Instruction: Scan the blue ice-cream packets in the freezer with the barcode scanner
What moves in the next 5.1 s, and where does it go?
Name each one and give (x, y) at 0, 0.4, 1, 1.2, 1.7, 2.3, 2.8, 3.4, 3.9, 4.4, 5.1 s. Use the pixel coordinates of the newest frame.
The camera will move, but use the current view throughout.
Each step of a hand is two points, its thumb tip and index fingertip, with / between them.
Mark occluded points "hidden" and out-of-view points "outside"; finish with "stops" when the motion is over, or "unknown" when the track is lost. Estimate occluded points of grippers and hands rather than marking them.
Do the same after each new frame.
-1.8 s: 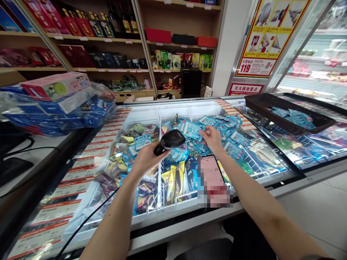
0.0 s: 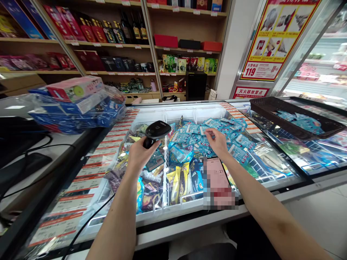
black corded barcode scanner: (156, 131) (144, 131) (123, 136) (124, 136) (141, 136) (174, 143) (179, 143) (180, 143) (174, 140) (170, 139) (149, 134)
blue ice-cream packet: (151, 141) (151, 141) (151, 141) (149, 142) (171, 138) (196, 130) (196, 131) (197, 130) (208, 127) (207, 128) (205, 130)
left hand: (159, 142)/(154, 144) (148, 143)/(143, 145) (129, 146)/(127, 151) (130, 145)/(127, 151) (144, 147)/(140, 150) (173, 153)/(168, 153) (178, 154)/(172, 152) (179, 154)/(173, 152) (174, 151)/(168, 150) (172, 149)/(165, 149) (152, 146)/(146, 147)
right hand: (207, 133)/(205, 132) (182, 143)/(181, 145) (153, 139)/(153, 134) (149, 149)/(148, 136) (173, 134)/(177, 135) (203, 131)/(205, 130) (203, 132)/(205, 131) (205, 131)/(206, 130) (213, 129)/(217, 124) (212, 129)/(214, 127) (206, 130)/(205, 130)

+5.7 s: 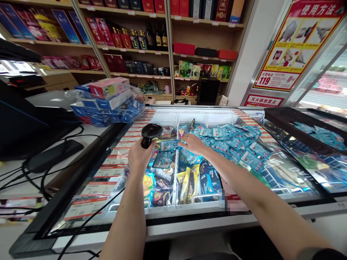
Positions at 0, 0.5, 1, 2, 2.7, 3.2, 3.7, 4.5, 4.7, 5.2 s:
black corded barcode scanner: (151, 132) (155, 134) (177, 139) (190, 142) (191, 141) (191, 142) (191, 142) (197, 131) (187, 131) (170, 129)
blue ice-cream packet: (169, 145) (175, 144) (204, 132) (207, 133) (207, 134) (207, 133) (218, 133) (223, 132) stops
left hand: (156, 141)/(150, 145) (160, 143)/(153, 145) (178, 149)/(172, 147) (190, 151)/(182, 151) (190, 151)/(183, 150) (191, 151)/(184, 151) (191, 151)/(184, 150) (197, 142)/(190, 142) (189, 142)/(182, 142) (173, 138)/(167, 142)
right hand: (178, 144)/(180, 140) (179, 150)/(184, 137) (210, 135)/(214, 130) (213, 136)/(217, 131) (213, 135)/(216, 130) (214, 136)/(217, 129) (226, 130)/(228, 126) (239, 130)/(240, 127) (232, 131)/(230, 129) (192, 142)/(190, 139)

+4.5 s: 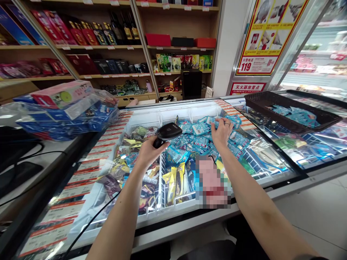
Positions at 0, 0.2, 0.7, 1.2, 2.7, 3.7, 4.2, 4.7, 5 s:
black corded barcode scanner: (168, 133) (158, 134) (136, 135) (133, 136) (179, 137) (180, 135) (182, 142) (183, 155) (184, 159)
blue ice-cream packet: (141, 168) (141, 168) (141, 168) (157, 148) (199, 123) (198, 124) (204, 123) stops
left hand: (169, 144)/(164, 145) (160, 146)/(155, 146) (142, 145)/(138, 149) (140, 145)/(137, 150) (180, 148)/(175, 148) (180, 146)/(175, 147) (178, 151)/(175, 146) (178, 165)/(178, 152) (182, 172)/(179, 148)
right hand: (214, 124)/(216, 121) (207, 127)/(206, 124) (166, 144)/(165, 141) (160, 153)/(160, 141) (201, 126)/(206, 129) (200, 128)/(205, 130) (208, 122)/(211, 124) unknown

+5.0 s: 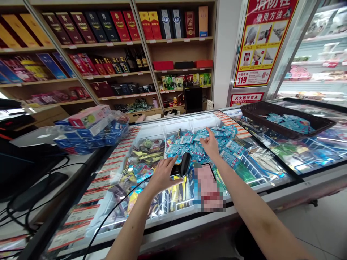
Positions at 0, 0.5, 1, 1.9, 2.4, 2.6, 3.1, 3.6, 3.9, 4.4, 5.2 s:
black corded barcode scanner: (183, 166) (182, 168) (182, 168) (184, 155) (225, 132) (221, 129) (234, 119) (211, 134) (205, 138) (205, 138) (207, 141)
blue ice-cream packet: hidden hidden hidden hidden hidden hidden (173, 149) (172, 146) (174, 143) (178, 138) (180, 140)
left hand: (181, 178)/(179, 156) (180, 157)/(174, 136) (149, 136)/(164, 161) (181, 171)/(175, 165) (192, 165)/(188, 153) (172, 156)/(168, 149) (177, 151)/(167, 148) (171, 146)/(165, 146) (175, 146)/(169, 142) (178, 141)/(174, 139) (181, 144)/(177, 141)
right hand: (202, 139)/(207, 128) (201, 146)/(200, 129) (209, 126)/(206, 150) (195, 163)/(201, 180) (220, 140)/(219, 137) (219, 137)/(217, 135) (228, 128)/(230, 130) (213, 141)/(212, 141) (208, 146)/(209, 146) (209, 147)/(208, 147) (211, 150)/(212, 151)

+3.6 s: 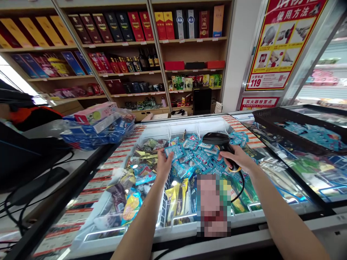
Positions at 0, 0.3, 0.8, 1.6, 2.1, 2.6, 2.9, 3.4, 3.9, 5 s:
black corded barcode scanner: (220, 143) (212, 147) (212, 147) (214, 150) (214, 152) (218, 148) (218, 148) (217, 148) (217, 148) (213, 151)
blue ice-cream packet: (174, 152) (175, 149) (181, 144) (183, 148) (184, 148) (169, 150) (161, 151) (160, 156) stops
blue ice-cream packet: hidden hidden hidden hidden hidden hidden hidden (187, 156) (183, 150) (184, 148)
left hand: (173, 152)/(167, 150) (178, 152)/(172, 146) (181, 147)/(178, 144) (185, 150)/(180, 146) (185, 150)/(180, 145) unknown
right hand: (221, 152)/(220, 151) (215, 157)/(215, 156) (216, 157)/(215, 157) (218, 162)/(219, 162) (218, 163)/(218, 162) (220, 158)/(221, 158) (220, 158)/(222, 158) (220, 158)/(224, 159) (220, 159)/(223, 160) (217, 160)/(219, 162)

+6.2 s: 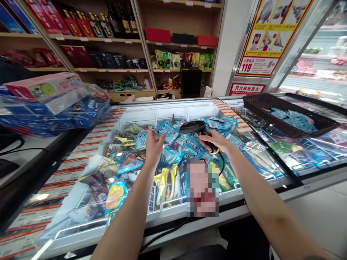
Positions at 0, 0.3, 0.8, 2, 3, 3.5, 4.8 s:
blue ice-cream packet: (167, 132) (167, 132) (165, 131) (171, 131) (160, 131) (163, 129) (144, 133)
left hand: (167, 133)/(160, 131) (168, 133)/(161, 131) (165, 132)/(157, 130) (165, 133)/(166, 128) (160, 131)/(153, 129) (164, 131)/(157, 126) (144, 136)/(133, 127)

